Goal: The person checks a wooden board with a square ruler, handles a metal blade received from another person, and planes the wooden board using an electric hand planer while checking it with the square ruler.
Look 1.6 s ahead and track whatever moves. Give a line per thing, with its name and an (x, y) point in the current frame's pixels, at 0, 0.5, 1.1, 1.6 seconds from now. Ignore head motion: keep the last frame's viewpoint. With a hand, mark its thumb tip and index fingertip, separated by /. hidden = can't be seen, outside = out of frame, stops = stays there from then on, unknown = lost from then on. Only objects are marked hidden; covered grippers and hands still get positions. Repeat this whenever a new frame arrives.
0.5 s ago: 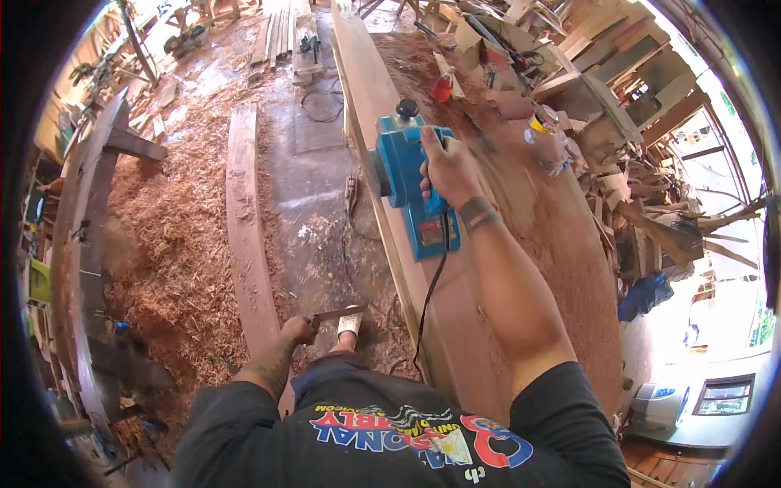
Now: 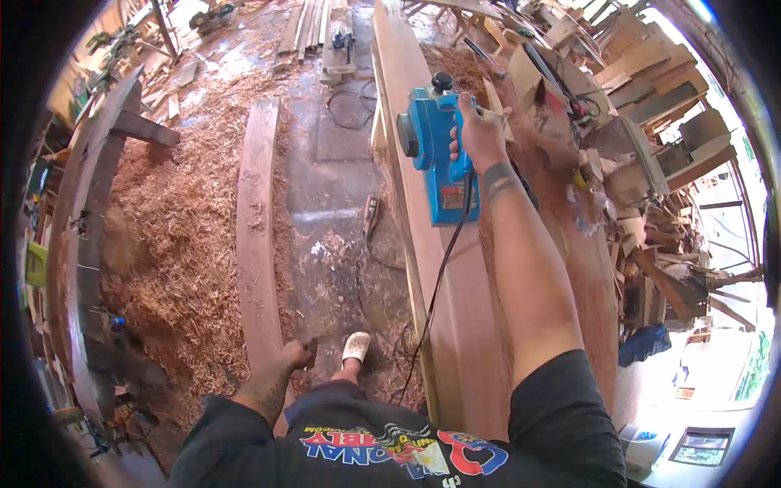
blue electric hand planer: (439, 152) (497, 235) outside outside
metal square ruler: (310, 346) (313, 342) (376, 401) outside
left hand: (314, 349)/(306, 354) (297, 351)/(292, 349) (364, 394)/(370, 387) outside
right hand: (465, 93)/(456, 123) (526, 240)/(526, 244) outside outside

